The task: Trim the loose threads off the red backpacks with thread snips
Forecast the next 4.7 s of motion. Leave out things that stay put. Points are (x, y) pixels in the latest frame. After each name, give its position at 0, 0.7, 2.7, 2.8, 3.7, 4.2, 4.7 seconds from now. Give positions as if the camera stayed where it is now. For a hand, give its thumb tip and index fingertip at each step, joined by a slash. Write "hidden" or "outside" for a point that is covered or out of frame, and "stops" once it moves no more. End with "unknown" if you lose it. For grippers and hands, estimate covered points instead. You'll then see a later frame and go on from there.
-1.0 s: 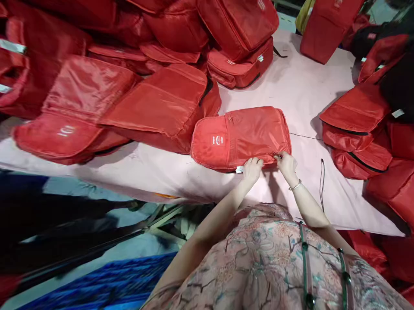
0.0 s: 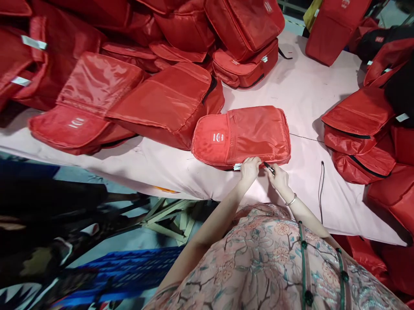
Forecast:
red backpack: (241, 137) (240, 137) (243, 138) (250, 142) (258, 178) (260, 178) (267, 176)
black thread snips: (269, 168) (273, 169) (276, 157) (283, 148) (278, 134) (277, 141) (268, 149)
left hand: (259, 162)/(260, 164) (255, 164)/(259, 171) (261, 150)/(259, 148) (263, 141)/(261, 140) (263, 149)/(262, 148) (261, 146)/(262, 148) (257, 151)/(261, 148)
right hand: (268, 169)/(270, 168) (270, 169)/(272, 170) (269, 154)/(265, 160) (274, 147)/(269, 153) (273, 140)/(276, 140) (271, 146)/(273, 144) (272, 150)/(269, 149)

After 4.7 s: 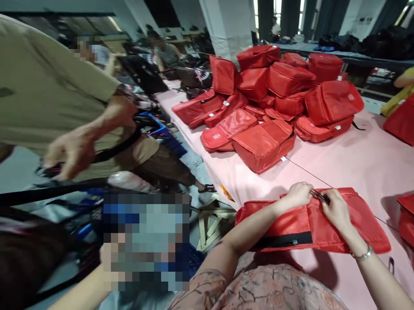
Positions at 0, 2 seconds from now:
red backpack: (310, 222) (298, 220)
left hand: (310, 193)/(313, 192) (311, 202)/(313, 201)

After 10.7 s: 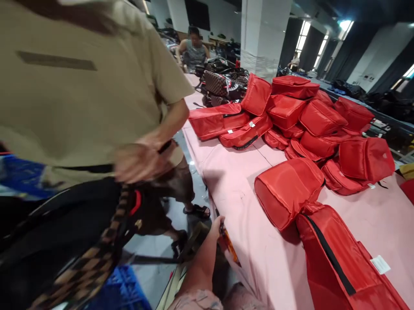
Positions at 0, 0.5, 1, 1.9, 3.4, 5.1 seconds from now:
red backpack: hidden hidden (363, 296) outside outside outside

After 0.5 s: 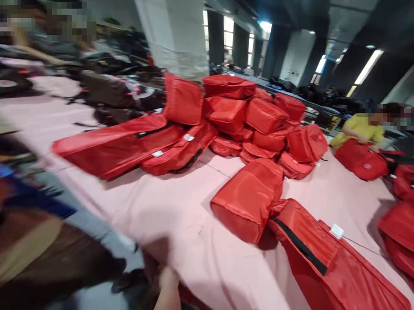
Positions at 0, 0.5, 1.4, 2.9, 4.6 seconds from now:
red backpack: hidden (338, 271) (360, 283) (363, 286) (357, 276)
black thread snips: hidden outside (381, 256) (377, 246) (412, 293)

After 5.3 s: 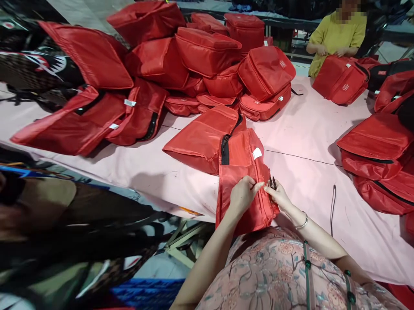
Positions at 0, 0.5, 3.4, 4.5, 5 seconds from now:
red backpack: (245, 177) (246, 177) (292, 168) (290, 155) (291, 157)
black thread snips: (272, 183) (271, 184) hidden hidden (301, 192)
left hand: (258, 182)/(254, 187) (255, 183)/(252, 186) (267, 202)/(266, 204) (278, 183)/(282, 181) (281, 184)/(282, 188)

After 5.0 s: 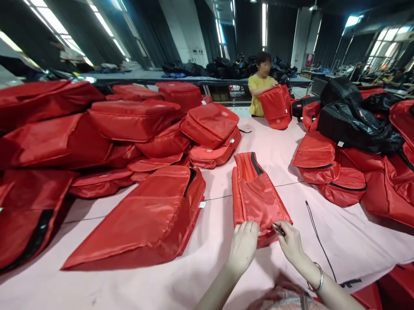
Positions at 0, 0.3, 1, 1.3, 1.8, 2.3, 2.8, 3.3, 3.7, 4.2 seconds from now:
black thread snips: (279, 229) (282, 231) (260, 232) (258, 231) (263, 227) (275, 239) (269, 240) (269, 238) (269, 237) (297, 206)
left hand: (256, 232)/(259, 235) (248, 234)/(251, 239) (245, 237)/(245, 243) (247, 238)/(248, 244) (249, 260)/(248, 266) (257, 246)/(259, 246) (259, 245)/(259, 247) (260, 246)/(259, 247) (261, 247)/(261, 249) (240, 230)/(240, 230)
right hand: (281, 232)/(273, 228) (279, 234)/(278, 223) (267, 229)/(263, 228) (265, 231)/(262, 228) (268, 228)/(266, 225) (275, 246)/(275, 241) (266, 245)/(268, 242) (264, 242)/(267, 243) (264, 240)/(267, 244) (298, 211)/(294, 209)

